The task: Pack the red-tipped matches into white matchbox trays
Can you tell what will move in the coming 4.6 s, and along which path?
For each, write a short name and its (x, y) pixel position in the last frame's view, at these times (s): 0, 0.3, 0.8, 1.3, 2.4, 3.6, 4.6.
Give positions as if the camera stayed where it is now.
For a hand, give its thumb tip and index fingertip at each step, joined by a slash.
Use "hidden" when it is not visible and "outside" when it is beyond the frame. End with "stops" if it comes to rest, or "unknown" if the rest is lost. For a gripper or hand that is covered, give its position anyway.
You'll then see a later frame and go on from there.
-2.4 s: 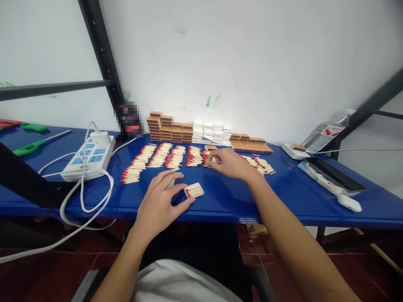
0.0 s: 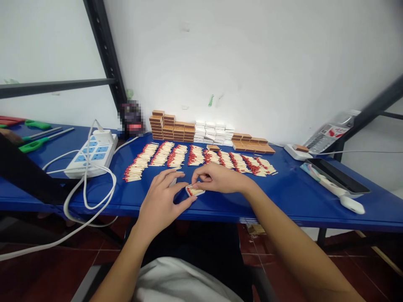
red-tipped match: hidden (202, 164) (194, 165) (194, 168) (196, 174) (196, 181) hidden
right hand: (194, 186)/(195, 188) (203, 166)/(202, 168) (198, 166)/(194, 166) (197, 168)/(193, 168) (197, 173)/(201, 176) (197, 182)/(198, 181) (199, 167)/(202, 168)

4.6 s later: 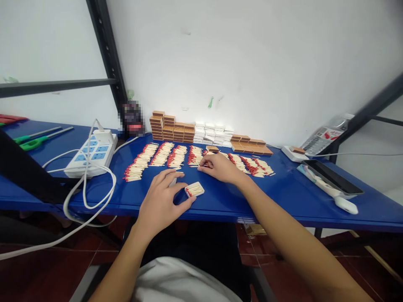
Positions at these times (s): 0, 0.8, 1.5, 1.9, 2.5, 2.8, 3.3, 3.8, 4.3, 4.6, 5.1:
red-tipped match: (198, 168) (195, 171) (195, 172) (195, 174) (195, 178) (195, 185) hidden hidden hidden hidden hidden
right hand: (199, 168)/(202, 169) (197, 171)/(199, 171) (198, 171)/(199, 170) (196, 175)/(200, 175) (196, 179)/(199, 180) (193, 187)/(196, 187) (191, 189)/(189, 189) (191, 191)/(193, 192) (195, 189)/(199, 188) (196, 178)/(200, 178) (200, 167)/(200, 167)

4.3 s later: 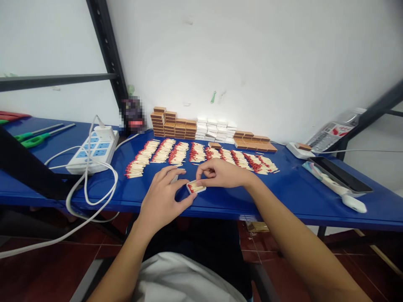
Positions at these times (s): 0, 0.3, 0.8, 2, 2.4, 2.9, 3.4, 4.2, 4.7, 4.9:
right hand: (196, 186)/(200, 185) (197, 175)/(202, 175) (201, 164)/(201, 164) (199, 167)/(201, 168) (198, 167)/(202, 168) (197, 168)/(201, 170) (198, 166)/(199, 168) (197, 172)/(201, 174) (199, 167)/(203, 169) (202, 163)/(204, 164)

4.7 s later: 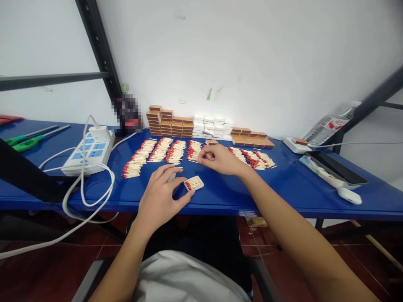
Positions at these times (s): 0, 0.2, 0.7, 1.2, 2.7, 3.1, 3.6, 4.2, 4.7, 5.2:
red-tipped match: hidden (198, 162) (196, 165) (197, 164) (194, 166) (193, 173) hidden hidden hidden hidden
right hand: (196, 165)/(200, 167) (199, 161)/(202, 162) (200, 164)/(203, 165) (201, 160)/(201, 161) (194, 165)/(199, 168) (193, 175)/(199, 176) (196, 172)/(200, 173) (200, 163)/(201, 165) stops

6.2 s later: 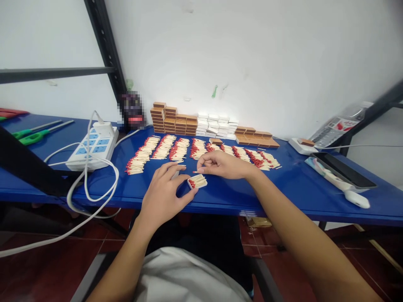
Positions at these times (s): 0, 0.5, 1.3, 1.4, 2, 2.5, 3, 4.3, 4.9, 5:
red-tipped match: hidden hidden hidden (200, 159) (198, 164) (197, 177) hidden hidden hidden hidden
right hand: (197, 172)/(200, 174) (197, 178)/(201, 177) (201, 160)/(203, 161) (202, 161)/(203, 161) (201, 163)/(204, 165) (200, 176)/(201, 176) (196, 177)/(200, 176) (200, 183)/(202, 177) (204, 181)/(203, 175) (204, 180)/(202, 175)

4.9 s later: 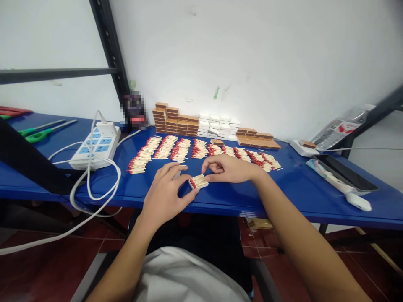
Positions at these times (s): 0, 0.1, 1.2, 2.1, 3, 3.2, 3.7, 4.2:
white matchbox tray with matches: (198, 183) (198, 183) (197, 181) (196, 179) (196, 177) (195, 174) (182, 163) (183, 162)
brown matchbox sleeve: (217, 141) (217, 141) (217, 141) (214, 137) (215, 140) (213, 138) (200, 152) (197, 151)
left hand: (195, 188)/(193, 182) (195, 188)/(193, 182) (193, 185)/(193, 179) (192, 183)/(191, 178) (192, 182)/(191, 175) (191, 178)/(190, 172) (181, 170)/(176, 165) (182, 170)/(177, 163)
right hand: (205, 181)/(204, 175) (205, 181)/(204, 175) (215, 147)/(216, 150) (216, 139)/(223, 141) (212, 138)/(222, 139) (213, 136)/(220, 140) (199, 147)/(206, 152) (196, 144)/(202, 151)

